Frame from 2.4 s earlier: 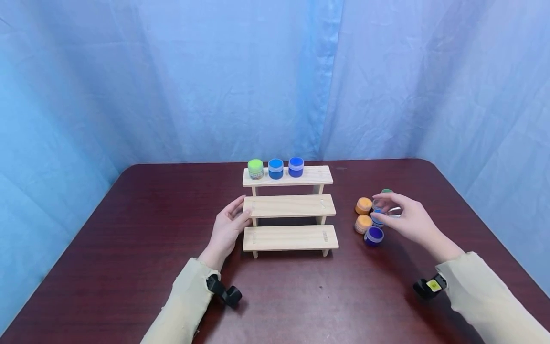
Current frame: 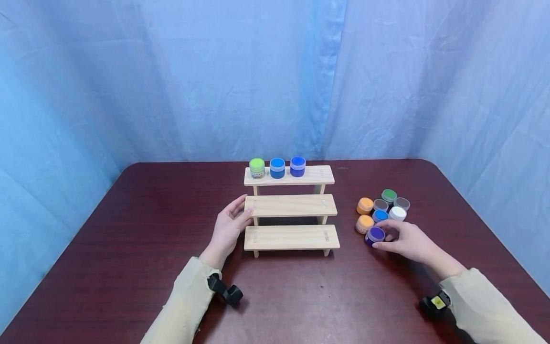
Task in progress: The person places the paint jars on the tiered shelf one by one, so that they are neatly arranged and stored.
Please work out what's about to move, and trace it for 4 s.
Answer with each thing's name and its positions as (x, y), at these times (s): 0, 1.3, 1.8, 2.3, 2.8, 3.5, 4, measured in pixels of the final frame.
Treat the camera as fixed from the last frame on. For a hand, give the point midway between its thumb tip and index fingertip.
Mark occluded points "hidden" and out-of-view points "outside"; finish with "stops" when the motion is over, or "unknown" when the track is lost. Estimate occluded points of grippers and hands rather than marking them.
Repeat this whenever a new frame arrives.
dark purple paint jar: (375, 237) (385, 234) (389, 225) (387, 217) (384, 212) (368, 199) (356, 190)
right hand: (375, 236) (382, 233) (389, 223) (386, 216) (384, 212) (369, 199) (357, 188)

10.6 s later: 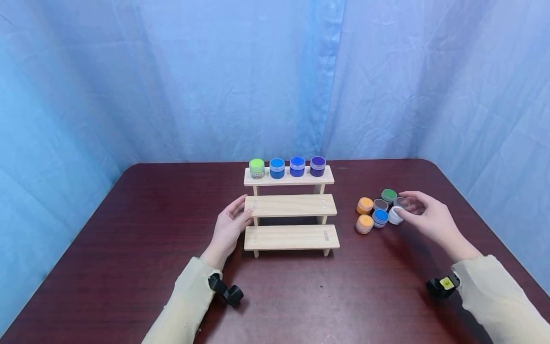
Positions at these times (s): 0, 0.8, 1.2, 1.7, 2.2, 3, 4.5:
white paint jar: (396, 215) (396, 215) (396, 214) (396, 215) (397, 216) (397, 221) (383, 208)
right hand: (399, 202) (401, 210) (401, 211) (398, 213) (397, 213) (398, 217) (386, 205)

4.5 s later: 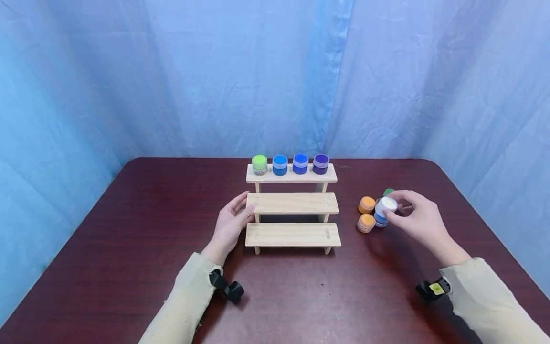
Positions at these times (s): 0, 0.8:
white paint jar: (386, 207) (342, 202)
right hand: (388, 205) (346, 200)

